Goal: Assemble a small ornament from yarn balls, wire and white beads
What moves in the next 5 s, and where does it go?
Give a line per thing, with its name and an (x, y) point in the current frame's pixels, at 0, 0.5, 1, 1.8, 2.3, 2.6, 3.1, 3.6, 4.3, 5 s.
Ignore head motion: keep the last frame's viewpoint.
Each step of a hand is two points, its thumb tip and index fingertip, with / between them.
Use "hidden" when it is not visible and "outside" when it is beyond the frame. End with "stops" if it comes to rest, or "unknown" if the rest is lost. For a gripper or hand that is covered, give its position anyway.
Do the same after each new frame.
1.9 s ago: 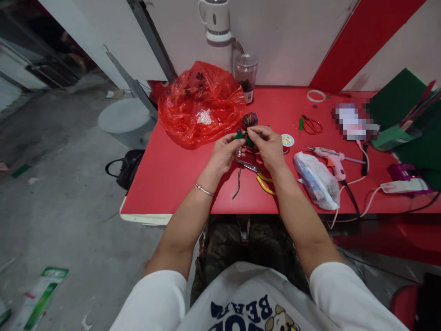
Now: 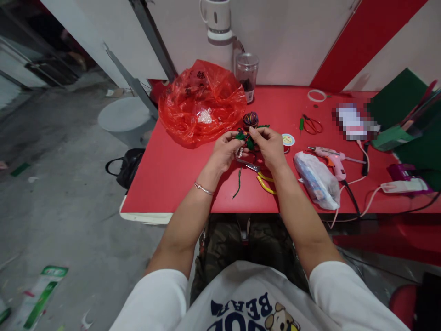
green yarn ornament with white beads: (244, 141) (244, 141) (244, 141) (243, 140) (243, 141) (242, 142) (230, 161) (222, 162) stops
green-handled crochet hook: (302, 123) (302, 123) (302, 123) (302, 123) (296, 122) (291, 121) (284, 119) (251, 154) (248, 160) (249, 161)
left hand: (246, 142)/(240, 135) (246, 141)/(238, 136) (245, 141)/(239, 137) (249, 141)/(243, 137) (248, 141)/(244, 136) (248, 142)/(243, 137) (236, 160)/(234, 156) (221, 160)/(221, 154) (223, 157)/(217, 154) (225, 159)/(219, 157)
right hand: (248, 126)/(249, 135) (249, 126)/(248, 132) (245, 129)/(246, 135) (245, 130)/(244, 135) (301, 124)/(303, 120) unknown

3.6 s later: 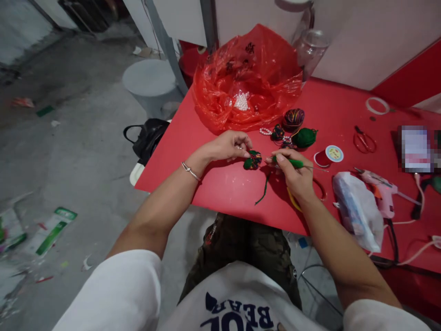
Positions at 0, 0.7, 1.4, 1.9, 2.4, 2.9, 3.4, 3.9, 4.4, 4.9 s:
green-handled crochet hook: (292, 163) (285, 168) (285, 169) (287, 170) (290, 169) (291, 168) (290, 168) stops
right hand: (277, 155)/(272, 155) (270, 162)/(265, 164) stops

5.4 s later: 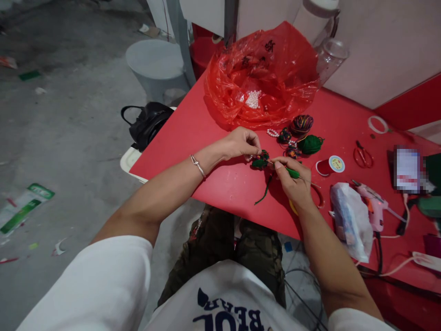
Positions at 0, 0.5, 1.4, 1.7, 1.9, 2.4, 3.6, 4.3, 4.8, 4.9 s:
green yarn ornament with white beads: (260, 160) (261, 161) (261, 161) (261, 160) (261, 160) (261, 160) (266, 153) stops
green-handled crochet hook: (291, 172) (292, 171) (288, 174) (290, 174) (298, 173) (297, 174) (302, 171) (297, 173) (301, 174) (302, 175)
left hand: (264, 155)/(259, 152) (262, 156)/(258, 153) (265, 156)/(258, 152) (263, 155)/(258, 152) (264, 156)/(258, 152) (264, 156)/(258, 152) (266, 148)/(258, 144) stops
right hand: (276, 162)/(271, 163) (276, 162)/(270, 162) (274, 165)/(268, 165) (276, 166)/(270, 167) (281, 164)/(274, 165) (282, 165)/(275, 168) (285, 160)/(280, 158) (279, 163)/(275, 158) (285, 164)/(278, 157) (288, 164)/(279, 157)

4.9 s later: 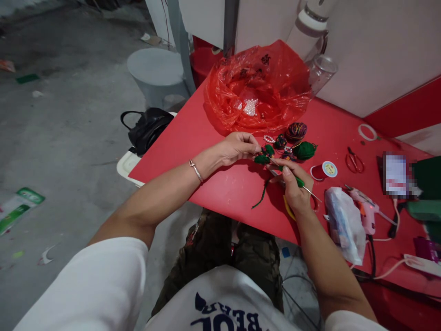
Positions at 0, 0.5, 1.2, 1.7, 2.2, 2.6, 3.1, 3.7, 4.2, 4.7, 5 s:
green-handled crochet hook: (297, 180) (294, 181) (298, 175) (298, 175) (296, 175) (297, 175) (296, 173) stops
left hand: (264, 151)/(255, 147) (265, 151)/(256, 148) (266, 152)/(256, 149) (267, 151)/(257, 148) (267, 151)/(257, 148) (268, 150)/(259, 148) (270, 148)/(260, 148) (271, 153)/(268, 147) stops
right hand: (284, 169)/(275, 162) (282, 170)/(273, 162) (284, 166)/(276, 160) (284, 166)/(275, 159) (283, 168)/(275, 160) (283, 167)/(275, 159) (283, 166)/(274, 157) (286, 163)/(277, 155) stops

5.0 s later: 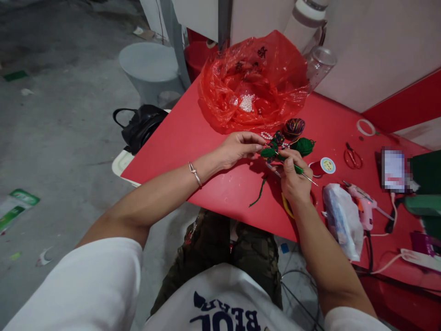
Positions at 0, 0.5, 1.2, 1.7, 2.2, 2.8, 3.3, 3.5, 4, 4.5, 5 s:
green yarn ornament with white beads: (269, 152) (268, 153) (266, 147) (264, 146) (260, 148) (260, 151) (260, 149) (260, 150) (260, 165) stops
green-handled crochet hook: (296, 168) (295, 166) (293, 168) (286, 174) (285, 178) (290, 165) (294, 164) stops
left hand: (265, 148)/(264, 144) (263, 149)/(261, 145) (275, 160)/(266, 149) (266, 150)/(262, 154) (258, 151)/(261, 152) (259, 151)/(260, 154) (256, 150)/(261, 152) (257, 150)/(261, 152) (258, 176)/(258, 158) (258, 170)/(269, 163) (262, 164)/(263, 165)
right hand: (286, 158)/(279, 154) (286, 159)/(278, 154) (284, 162)/(276, 156) (274, 169)/(269, 163) (269, 172)/(266, 165) (288, 157)/(280, 156) (297, 152)/(286, 155) (300, 154)/(287, 158) (303, 151)/(286, 158) (300, 151)/(283, 157) (299, 153)/(281, 161)

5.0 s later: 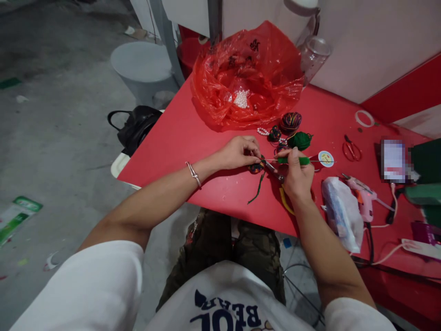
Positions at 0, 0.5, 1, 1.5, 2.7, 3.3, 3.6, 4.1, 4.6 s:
green yarn ornament with white beads: (256, 164) (255, 164) (253, 163) (254, 159) (262, 162) (265, 158) stops
green-handled crochet hook: (293, 160) (295, 166) (272, 170) (273, 172) (278, 168) (284, 166) (287, 165) stops
left hand: (259, 161)/(260, 161) (254, 158)/(260, 159) (246, 158)/(249, 156) (257, 149)/(254, 145) (264, 161)/(252, 164) (260, 160)/(258, 164) (262, 164)/(256, 164) (268, 163)/(257, 161) (265, 161)/(258, 161)
right hand: (294, 148)/(278, 157) (288, 157)/(274, 160) (260, 163)/(256, 161) (262, 166)/(257, 165) (273, 161)/(266, 159) (275, 160)/(270, 163) stops

